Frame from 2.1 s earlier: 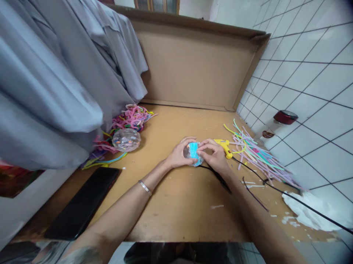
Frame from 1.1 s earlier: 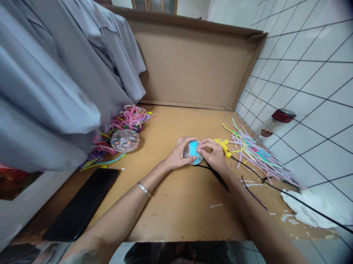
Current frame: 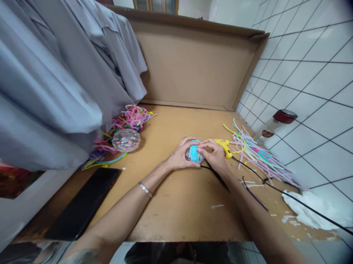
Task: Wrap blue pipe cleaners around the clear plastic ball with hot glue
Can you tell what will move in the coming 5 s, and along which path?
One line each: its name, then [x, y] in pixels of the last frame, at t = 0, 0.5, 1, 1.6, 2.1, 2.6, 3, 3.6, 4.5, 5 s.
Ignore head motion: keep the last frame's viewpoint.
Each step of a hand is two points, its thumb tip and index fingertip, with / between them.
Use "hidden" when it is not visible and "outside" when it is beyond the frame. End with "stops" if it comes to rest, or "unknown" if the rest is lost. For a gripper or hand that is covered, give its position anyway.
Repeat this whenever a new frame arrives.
right hand: [197, 148]/[197, 150] [206, 139]/[199, 142] [205, 141]/[196, 147] [202, 142]/[193, 143] [205, 140]/[194, 143] [198, 147]/[193, 144] [196, 149]/[195, 144] [197, 152]/[195, 144] [203, 140]/[196, 144] [205, 140]/[194, 142]

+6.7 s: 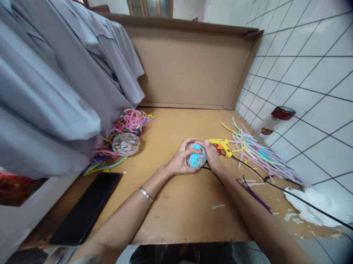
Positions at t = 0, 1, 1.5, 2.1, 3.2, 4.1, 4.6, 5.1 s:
clear plastic ball with blue pipe cleaners: [196, 155] [198, 157] [199, 156] [198, 153] [185, 143] [186, 145] stops
left hand: [199, 169]/[201, 154] [199, 170]/[203, 156] [200, 170]/[205, 160] [201, 166]/[200, 151] [178, 140]/[178, 134] [177, 140]/[186, 136] [181, 142]/[182, 136] [185, 145]/[183, 136]

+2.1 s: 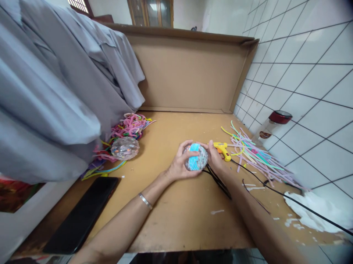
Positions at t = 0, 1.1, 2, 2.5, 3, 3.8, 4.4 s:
clear plastic ball with blue pipe cleaners: [196, 158] [183, 147] [185, 149] [186, 150] stops
left hand: [200, 171]/[199, 155] [177, 145]/[177, 138] [176, 144]/[185, 141] [180, 147]/[181, 140] [183, 150]/[181, 140] stops

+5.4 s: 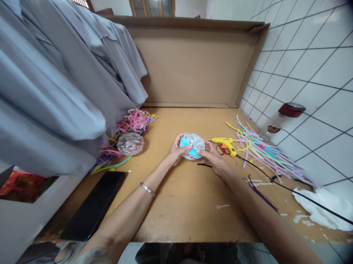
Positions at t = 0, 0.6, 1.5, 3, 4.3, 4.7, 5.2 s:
clear plastic ball with blue pipe cleaners: [192, 147] [193, 147] [182, 140] [199, 154] [196, 152] stops
left hand: [193, 147]/[188, 136] [194, 150]/[189, 137] [175, 135]/[182, 130] [202, 167]/[203, 150] [201, 163]/[201, 146] [198, 161]/[198, 144] [198, 161]/[199, 144]
right hand: [195, 151]/[199, 143] [195, 153]/[198, 143] [179, 180]/[172, 171] [209, 139]/[195, 143] [201, 148]/[198, 140] [200, 149]/[193, 145] [200, 150]/[194, 147]

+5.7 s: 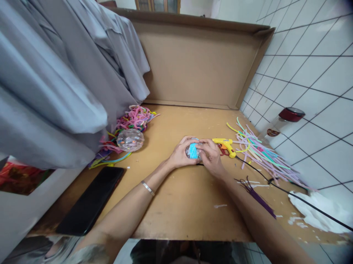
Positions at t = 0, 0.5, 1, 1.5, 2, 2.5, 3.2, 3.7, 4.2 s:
right hand: [201, 151]/[193, 148] [200, 150]/[194, 147] [200, 151]/[194, 148] [200, 149]/[198, 141] [201, 147]/[196, 143] [201, 145]/[198, 142] [198, 148]/[198, 142] [199, 148]/[200, 138] [219, 140]/[216, 137]

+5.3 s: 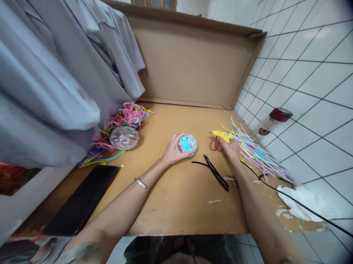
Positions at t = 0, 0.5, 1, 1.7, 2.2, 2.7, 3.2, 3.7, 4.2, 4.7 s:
yellow hot glue gun: [223, 136] [223, 135] [222, 133] [209, 133] stops

